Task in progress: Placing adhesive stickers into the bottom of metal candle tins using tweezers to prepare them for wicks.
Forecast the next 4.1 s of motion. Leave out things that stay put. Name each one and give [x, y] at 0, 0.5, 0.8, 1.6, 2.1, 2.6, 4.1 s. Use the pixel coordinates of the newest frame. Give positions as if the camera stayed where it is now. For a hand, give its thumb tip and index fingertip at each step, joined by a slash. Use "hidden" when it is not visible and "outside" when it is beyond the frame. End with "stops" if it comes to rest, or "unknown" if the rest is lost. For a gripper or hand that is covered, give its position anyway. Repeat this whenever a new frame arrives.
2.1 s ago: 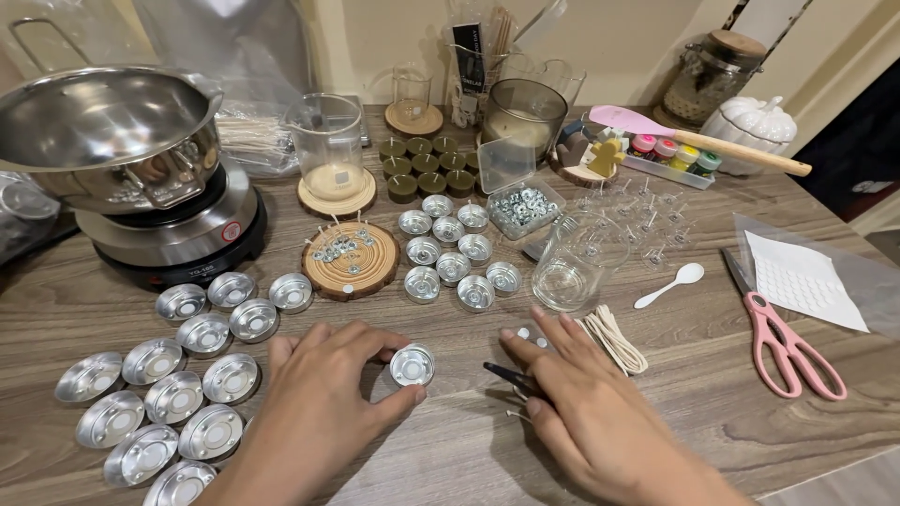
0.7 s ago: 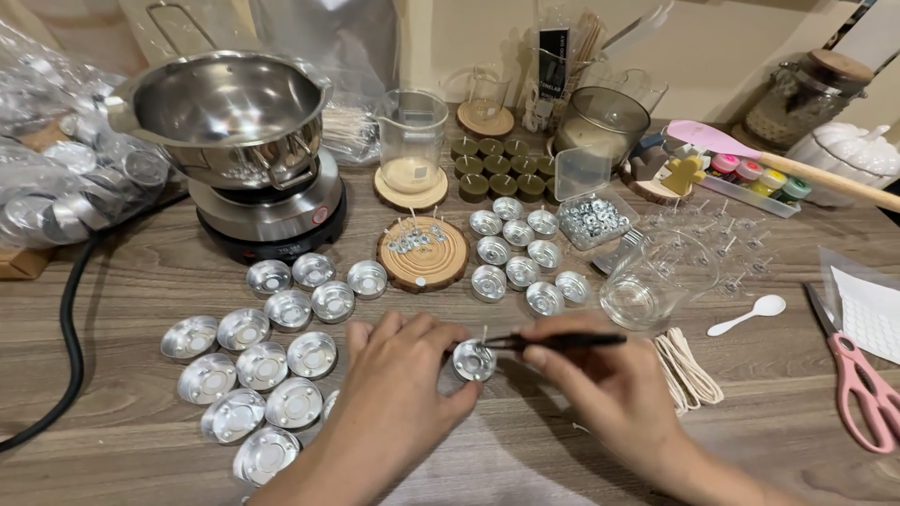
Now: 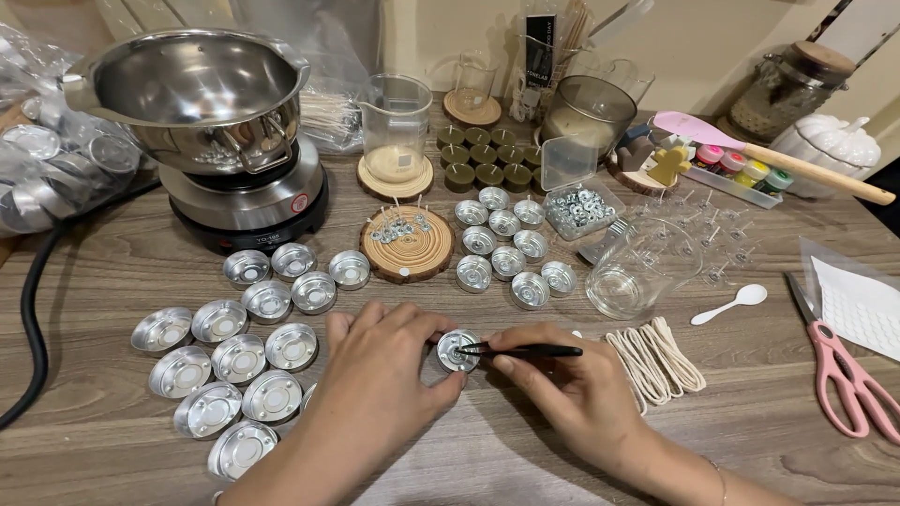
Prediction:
black tweezers: [520, 350] [521, 352] [522, 351] [608, 306] [573, 317] [527, 355] [524, 357]
round metal candle tin: [458, 350] [458, 351] [456, 350] [484, 299] stops
round metal candle tin: hidden hidden hidden hidden [372, 373] [469, 361] [468, 361]
short wick with metal base: [458, 350] [458, 351] [457, 350] [485, 299] stops
left hand: [457, 387]/[443, 333] [460, 387]/[447, 328] [456, 387]/[443, 333] [487, 330]/[462, 282] [388, 413]/[353, 345] [468, 402]/[453, 340] [469, 400]/[454, 346]
right hand: [509, 362]/[497, 344] [506, 368]/[498, 344] [508, 368]/[501, 348] [586, 319]/[586, 287] [553, 335]/[546, 305] [512, 375]/[508, 348] [508, 376]/[503, 352]

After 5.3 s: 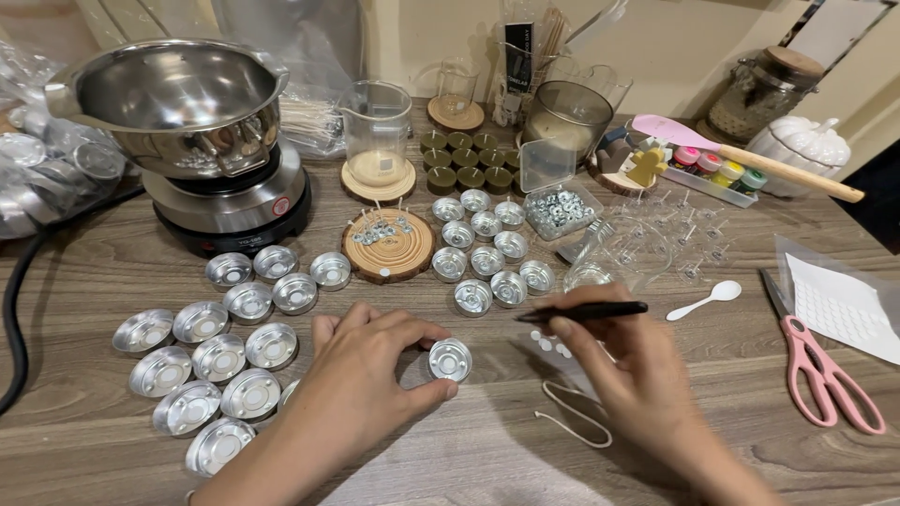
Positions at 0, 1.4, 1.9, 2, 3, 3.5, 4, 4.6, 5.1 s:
black tweezers: [584, 311] [424, 214] [443, 218] [469, 232] [495, 340] [493, 341] [491, 349] [617, 275] [604, 293]
round metal candle tin: [450, 360] [429, 345] [430, 348] [428, 348] [435, 352] [435, 350] [436, 353] [487, 331] [490, 313]
short wick with metal base: hidden hidden [392, 226] [401, 245] [437, 352] [435, 351] [435, 353] [487, 329] [489, 311]
left hand: [449, 399]/[438, 346] [425, 385]/[413, 325] [429, 384]/[418, 325] [428, 383]/[415, 325] [435, 390]/[419, 330] [432, 387]/[417, 334] [439, 385]/[420, 335] [486, 366]/[481, 309] [374, 260]/[362, 248]
right hand: [560, 333]/[555, 311] [408, 224]/[421, 213] [426, 226]/[436, 218] [448, 245]/[453, 235] [477, 356]/[476, 335] [476, 357]/[478, 338] [475, 363]/[479, 343] [601, 277]/[605, 266] [585, 299]/[589, 279]

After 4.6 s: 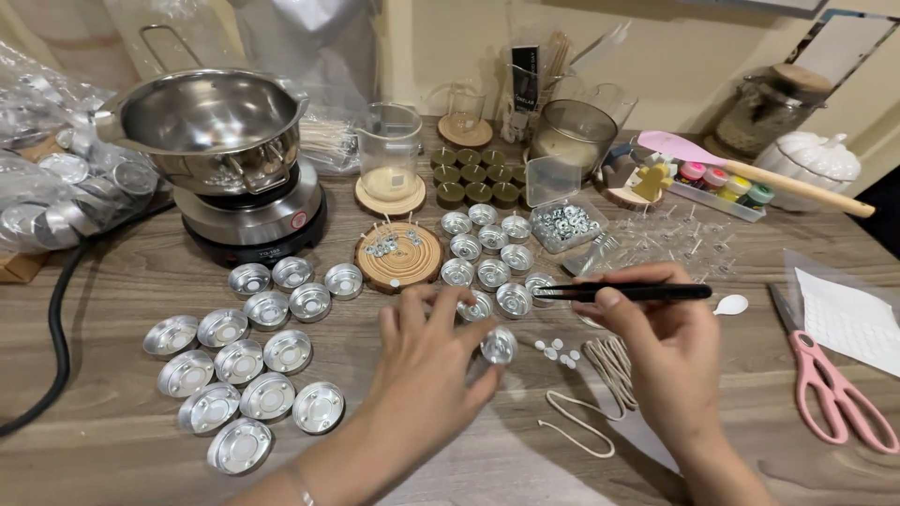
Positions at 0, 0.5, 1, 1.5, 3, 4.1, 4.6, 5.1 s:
black tweezers: [624, 292] [611, 310] [604, 310] [608, 305] [546, 341] [503, 387] [504, 388] [506, 382]
round metal candle tin: [318, 408] [318, 408] [318, 408] hidden [428, 380] [451, 385] stops
left hand: [496, 378]/[492, 323] [391, 274]/[379, 263] [383, 244]/[374, 239] [451, 362]/[442, 349] [435, 423]/[420, 358] [455, 424]/[444, 366] stops
right hand: [608, 294]/[612, 283] [593, 316]/[597, 296] [584, 318]/[587, 300] [588, 310]/[591, 294] [524, 355]/[522, 332] [489, 403]/[489, 379] [489, 405]/[488, 382] [491, 396]/[487, 379]

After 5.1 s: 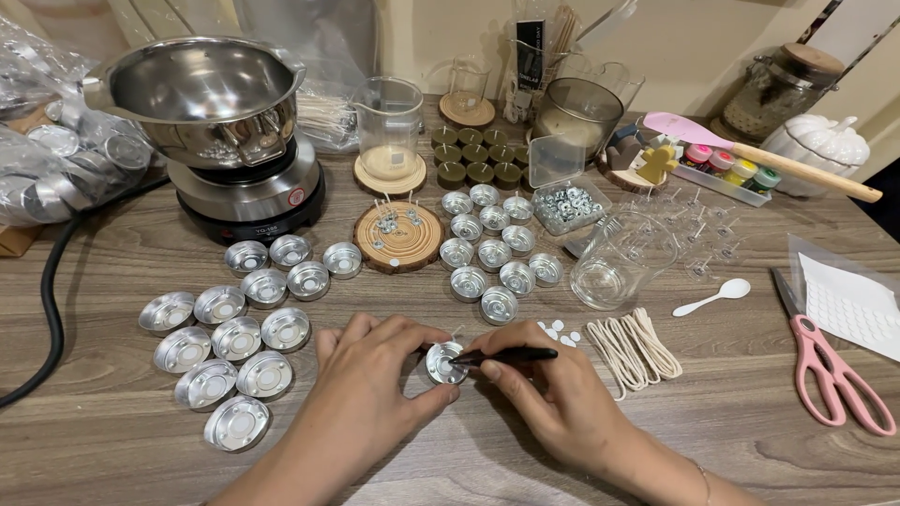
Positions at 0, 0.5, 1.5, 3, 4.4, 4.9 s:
black tweezers: [503, 356] [500, 364] [500, 369] [588, 327] [604, 311] [613, 306]
left hand: [451, 400]/[441, 342] [452, 402]/[441, 343] [453, 402]/[439, 345] [453, 398]/[437, 345] [456, 398]/[437, 342] [454, 393]/[468, 316]
right hand: [488, 370]/[484, 353] [485, 379]/[485, 358] [483, 384]/[486, 366] [566, 338]/[559, 324] [602, 313]/[577, 287] [615, 306]/[586, 290]

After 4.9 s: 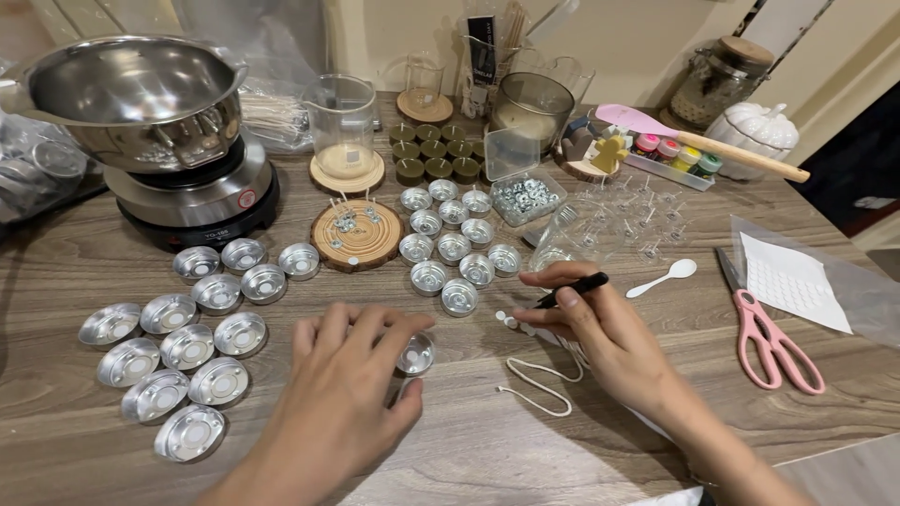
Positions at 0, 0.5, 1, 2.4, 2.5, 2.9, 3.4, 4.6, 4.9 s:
black tweezers: [567, 294] [571, 287] [569, 257] [475, 335] [474, 337] [471, 340] [471, 351] [545, 302] [537, 305]
round metal candle tin: [415, 354] [424, 352] [424, 352] [408, 355] [408, 354] [408, 355] [410, 355] [408, 295] [411, 292]
left hand: [417, 389]/[428, 313] [504, 354]/[511, 331] [420, 328]/[395, 304] [412, 390]/[402, 331] [413, 389]/[401, 330] [410, 388]/[400, 329] [410, 388]/[401, 331] [398, 325]/[385, 267] [281, 308]/[269, 285]
right hand: [568, 294]/[542, 280] [566, 289]/[541, 277] [575, 254]/[539, 250] [456, 351]/[451, 342] [455, 354]/[452, 344] [452, 357]/[447, 350] [451, 367]/[449, 353] [519, 308]/[520, 286] [513, 316]/[514, 291]

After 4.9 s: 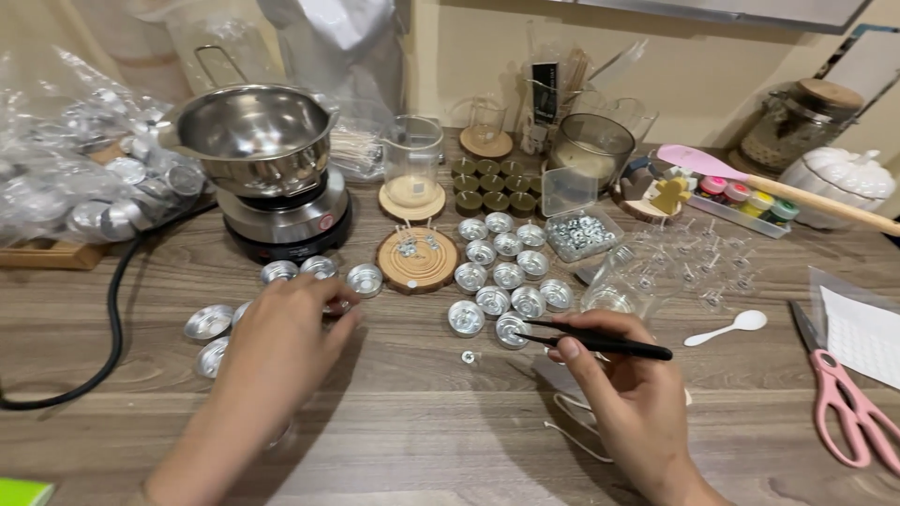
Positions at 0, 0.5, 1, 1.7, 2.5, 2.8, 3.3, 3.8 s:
black tweezers: [595, 340] [599, 330] [617, 325] [689, 306] [688, 308] [678, 311] [561, 364] [524, 403]
round metal candle tin: [364, 280] [364, 280] [364, 280] [364, 280] [364, 280] [376, 283] [464, 397] [470, 397]
left hand: [357, 319]/[348, 298] [394, 321]/[378, 285] [400, 284]/[399, 285] [549, 353]/[555, 350] [484, 310]/[481, 289] [396, 312]/[359, 279] [467, 435]/[465, 363] [474, 433]/[472, 372]
right hand: [569, 349]/[571, 324] [574, 335]/[575, 311] [592, 329]/[593, 308] [665, 303]/[667, 285] [665, 304]/[667, 289] [651, 307]/[656, 288] [535, 390]/[533, 354] [498, 423]/[500, 401]

